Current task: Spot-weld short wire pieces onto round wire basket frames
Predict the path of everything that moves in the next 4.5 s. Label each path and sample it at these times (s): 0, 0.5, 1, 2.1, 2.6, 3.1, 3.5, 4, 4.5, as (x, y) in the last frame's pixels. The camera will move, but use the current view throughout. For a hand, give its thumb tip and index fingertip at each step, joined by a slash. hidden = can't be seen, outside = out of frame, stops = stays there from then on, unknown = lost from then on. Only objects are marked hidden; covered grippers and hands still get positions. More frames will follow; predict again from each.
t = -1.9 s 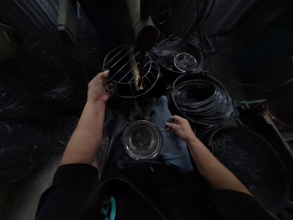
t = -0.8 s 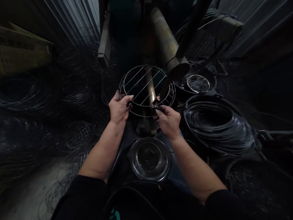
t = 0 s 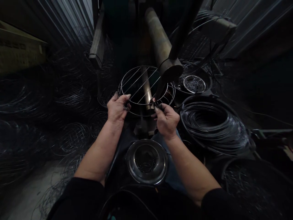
short wire pieces: (154, 106) (153, 106) (164, 116) (154, 110) (154, 109) (154, 107) (154, 105) (155, 107) (155, 108)
left hand: (130, 95)/(122, 92) (131, 95)/(122, 93) (126, 87)/(122, 84) (131, 102)/(116, 90) (131, 100)/(118, 90) (130, 98)/(119, 88) stops
right hand: (156, 108)/(155, 107) (156, 106)/(154, 106) (164, 117)/(163, 115) (154, 111)/(152, 109) (156, 111)/(155, 109) (155, 108)/(154, 107) stops

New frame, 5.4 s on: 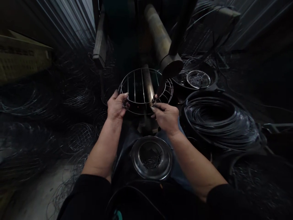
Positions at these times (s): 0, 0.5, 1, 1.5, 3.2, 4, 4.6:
round wire basket frame: (146, 91) (149, 91) (149, 89) (150, 89) (150, 89) (151, 87) (148, 88)
short wire pieces: (152, 106) (158, 106) (157, 104) (158, 104) (157, 105) hidden hidden
left hand: (128, 94)/(119, 88) (133, 95)/(122, 87) (134, 93)/(122, 87) (132, 92)/(122, 86) (133, 91)/(123, 86) (125, 83)/(123, 83) (129, 83)/(121, 79)
right hand: (152, 107)/(150, 106) (159, 107)/(157, 105) (159, 107)/(158, 106) (159, 106)/(158, 105) (158, 105)/(157, 104) (154, 138)/(151, 135) (150, 168)/(146, 168)

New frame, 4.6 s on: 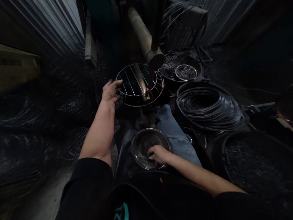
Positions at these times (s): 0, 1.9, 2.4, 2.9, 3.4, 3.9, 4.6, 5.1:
round wire basket frame: (139, 84) hidden hidden (145, 91) (140, 92) (139, 91) (139, 90) (141, 85)
short wire pieces: hidden (177, 134) (172, 130) (164, 104) (150, 105) (149, 105) (151, 102) (151, 97)
right hand: (151, 158)/(148, 158) (176, 135)/(173, 133) (171, 132)/(170, 128) (163, 106)/(161, 104) (150, 106)/(148, 106) (150, 106)/(147, 106) (151, 103)/(150, 102) (152, 99)/(151, 98)

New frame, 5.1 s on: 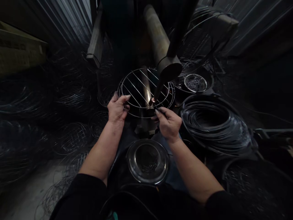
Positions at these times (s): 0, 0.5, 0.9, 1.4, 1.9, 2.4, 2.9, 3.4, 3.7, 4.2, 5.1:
short wire pieces: (155, 109) (155, 106) (155, 105) (154, 105) (162, 108) (150, 111) (151, 113) (151, 111) (150, 113) (155, 108) (155, 108)
left hand: (130, 95)/(121, 89) (129, 93)/(119, 88) (129, 93)/(119, 89) (129, 93)/(119, 89) (128, 91)/(122, 89) (132, 99)/(122, 92) (136, 98)/(126, 91) (135, 98)/(126, 91) (136, 98)/(122, 89) (135, 98)/(125, 92) (136, 95)/(123, 88)
right hand: (156, 111)/(156, 109) (157, 108)/(155, 107) (156, 106)/(155, 105) (156, 107)/(154, 106) (163, 109)/(160, 108) (150, 112)/(149, 110) (151, 114)/(150, 113) (152, 112)/(149, 110) (149, 116)/(147, 115) (156, 112)/(152, 110) (156, 109)/(155, 109)

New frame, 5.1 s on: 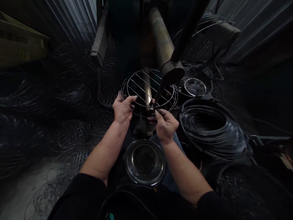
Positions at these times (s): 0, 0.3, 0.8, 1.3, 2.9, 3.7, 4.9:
round wire basket frame: (150, 93) (149, 92) (149, 92) (149, 93) (148, 93) (137, 98) (142, 97)
short wire piece: hidden hidden hidden hidden hidden (181, 154) (151, 112)
left hand: (136, 96)/(124, 88) (136, 94)/(122, 87) (135, 94)/(125, 87) (135, 94)/(123, 89) (131, 82)/(126, 76) (120, 98)/(112, 90) (128, 101)/(121, 99)
right hand: (156, 111)/(155, 111) (155, 109)/(154, 110) (155, 107)/(154, 107) (154, 110)/(154, 108) (143, 172)/(140, 173) (188, 161)/(180, 158) (153, 115)/(150, 113)

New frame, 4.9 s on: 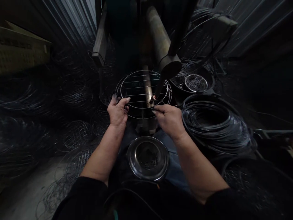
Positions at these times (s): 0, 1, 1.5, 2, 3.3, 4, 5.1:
round wire basket frame: (143, 94) (144, 91) (145, 91) (145, 92) (148, 91) (146, 94) (149, 99)
short wire piece: (152, 108) (154, 105) (155, 104) (155, 102) hidden hidden hidden
short wire piece: hidden hidden hidden hidden hidden (151, 142) (166, 123)
left hand: (130, 98)/(122, 97) (130, 93)/(122, 92) (130, 93)/(120, 88) (129, 92)/(118, 88) (129, 86)/(122, 83) (128, 93)/(121, 85) (134, 103)/(124, 95)

